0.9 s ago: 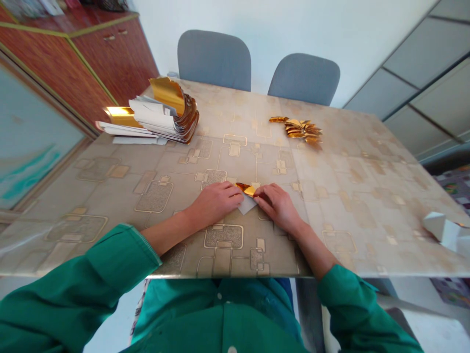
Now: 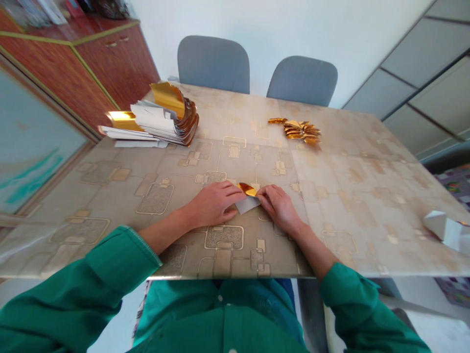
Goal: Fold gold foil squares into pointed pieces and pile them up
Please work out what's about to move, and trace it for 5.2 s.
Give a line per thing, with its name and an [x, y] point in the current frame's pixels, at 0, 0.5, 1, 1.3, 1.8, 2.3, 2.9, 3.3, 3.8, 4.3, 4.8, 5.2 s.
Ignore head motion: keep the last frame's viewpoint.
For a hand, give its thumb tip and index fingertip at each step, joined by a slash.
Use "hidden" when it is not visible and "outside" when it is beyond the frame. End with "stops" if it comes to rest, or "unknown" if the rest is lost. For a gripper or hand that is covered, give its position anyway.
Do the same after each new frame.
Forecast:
left hand: [235, 209]/[247, 198] [237, 204]/[246, 196] [245, 207]/[243, 206] [246, 205]/[242, 205] [246, 203]/[241, 201] [244, 202]/[243, 203] [238, 211]/[244, 208] [244, 209]/[246, 207] [245, 203]/[244, 204] [240, 208]/[248, 206] [240, 206]/[243, 205] [236, 218]/[244, 214]
right hand: [257, 196]/[258, 201] [264, 189]/[265, 194] [251, 215]/[254, 209] [252, 208]/[256, 212] [251, 207]/[251, 207] [254, 217]/[247, 208] [254, 217]/[248, 208] [253, 214]/[248, 207] [255, 210]/[251, 203] [252, 215]/[247, 212] [255, 213]/[249, 208] [252, 210]/[250, 211]

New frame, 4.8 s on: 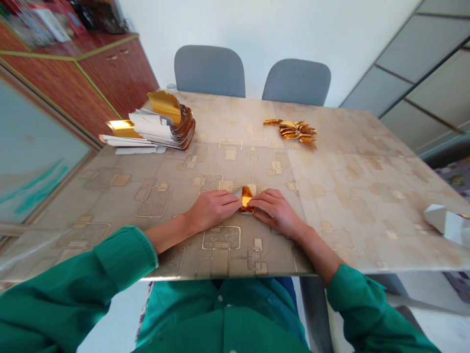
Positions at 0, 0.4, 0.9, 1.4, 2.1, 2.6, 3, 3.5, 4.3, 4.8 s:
left hand: [237, 206]/[240, 206] [233, 218]/[241, 215] [232, 221]/[241, 215] [234, 227]/[242, 216] [234, 229]/[244, 213] [233, 229]/[243, 214] [236, 228]/[243, 214] [238, 222]/[243, 213] [238, 218]/[245, 213] [235, 214]/[236, 213]
right hand: [252, 213]/[246, 208] [249, 210]/[247, 211] [247, 205]/[249, 208] [245, 204]/[250, 208] [246, 203]/[249, 204] [253, 212]/[248, 207] [256, 205]/[251, 203] [252, 199]/[251, 196] [249, 204]/[246, 200] [250, 211]/[243, 206]

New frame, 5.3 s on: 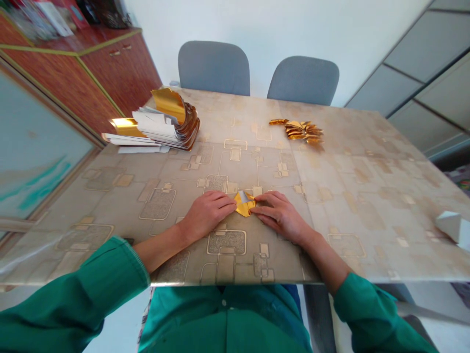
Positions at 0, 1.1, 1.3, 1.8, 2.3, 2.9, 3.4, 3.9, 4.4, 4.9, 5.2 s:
left hand: [232, 209]/[237, 208] [237, 206]/[236, 203] [233, 204]/[236, 203] [232, 210]/[236, 205] [226, 210]/[233, 206] [228, 210]/[238, 207] [231, 207]/[236, 206] [227, 212]/[237, 209] [223, 210]/[233, 208] [222, 207]/[232, 204] [224, 206]/[234, 203]
right hand: [258, 216]/[249, 212] [251, 205]/[250, 206] [252, 206]/[250, 206] [243, 210]/[240, 204] [241, 220]/[237, 211] [242, 215]/[236, 210] [248, 209]/[243, 201] [238, 208]/[245, 211] [240, 211]/[244, 214] [238, 225]/[234, 213] [244, 221]/[235, 214]

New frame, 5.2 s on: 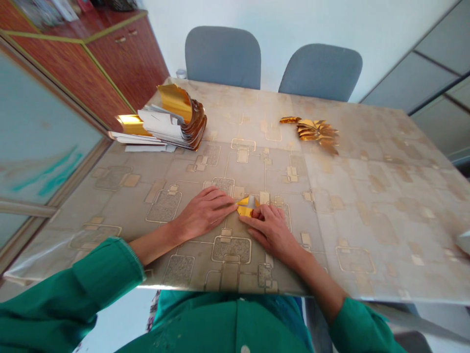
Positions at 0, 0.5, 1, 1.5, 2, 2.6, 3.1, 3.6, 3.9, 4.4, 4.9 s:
left hand: [230, 212]/[240, 209] [240, 213]/[243, 213] [239, 213]/[242, 215] [242, 209]/[243, 208] [244, 208]/[245, 207] [245, 200]/[243, 200] [245, 204]/[251, 202] [244, 202]/[249, 201] [244, 205]/[249, 203] [239, 205]/[250, 204] [234, 223]/[249, 209]
right hand: [249, 228]/[241, 219] [257, 215]/[252, 210] [255, 218]/[251, 215] [258, 211]/[252, 211] [259, 211]/[254, 212] [259, 206]/[258, 209] [259, 207]/[255, 201] [259, 207]/[253, 198] [261, 209]/[255, 201] [258, 217]/[255, 205] [260, 223]/[255, 210]

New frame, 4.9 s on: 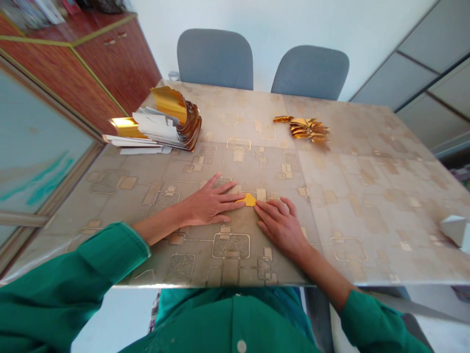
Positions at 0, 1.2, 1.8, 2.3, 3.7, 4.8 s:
folded gold foil paper: [250, 200] [250, 188] [250, 189] [251, 194] [249, 187] [249, 199]
left hand: [232, 220]/[246, 206] [243, 184]/[245, 183] [243, 181]/[245, 185] [246, 192]/[250, 194] [247, 184]/[241, 187] [249, 195]/[248, 189]
right hand: [258, 219]/[252, 207] [257, 189]/[257, 194] [260, 191]/[259, 196] [256, 194]/[256, 201] [256, 191]/[254, 196] [251, 195]/[249, 191]

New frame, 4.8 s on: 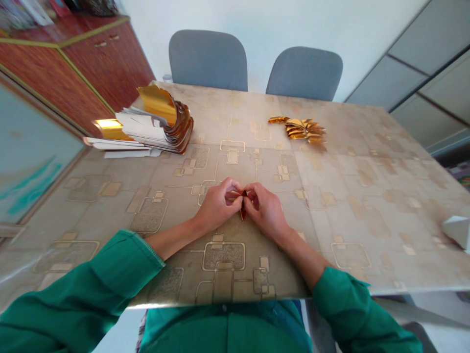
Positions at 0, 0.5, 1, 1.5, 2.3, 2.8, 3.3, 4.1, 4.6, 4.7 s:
folded gold foil paper: [243, 204] [245, 208] [244, 210] [239, 203] [245, 193] [244, 193] [243, 190] stops
left hand: [243, 199]/[242, 193] [243, 199]/[241, 196] [242, 200]/[242, 199] [234, 195]/[236, 193] [236, 196]/[236, 194] [235, 197]/[236, 194] [235, 196]/[234, 192] stops

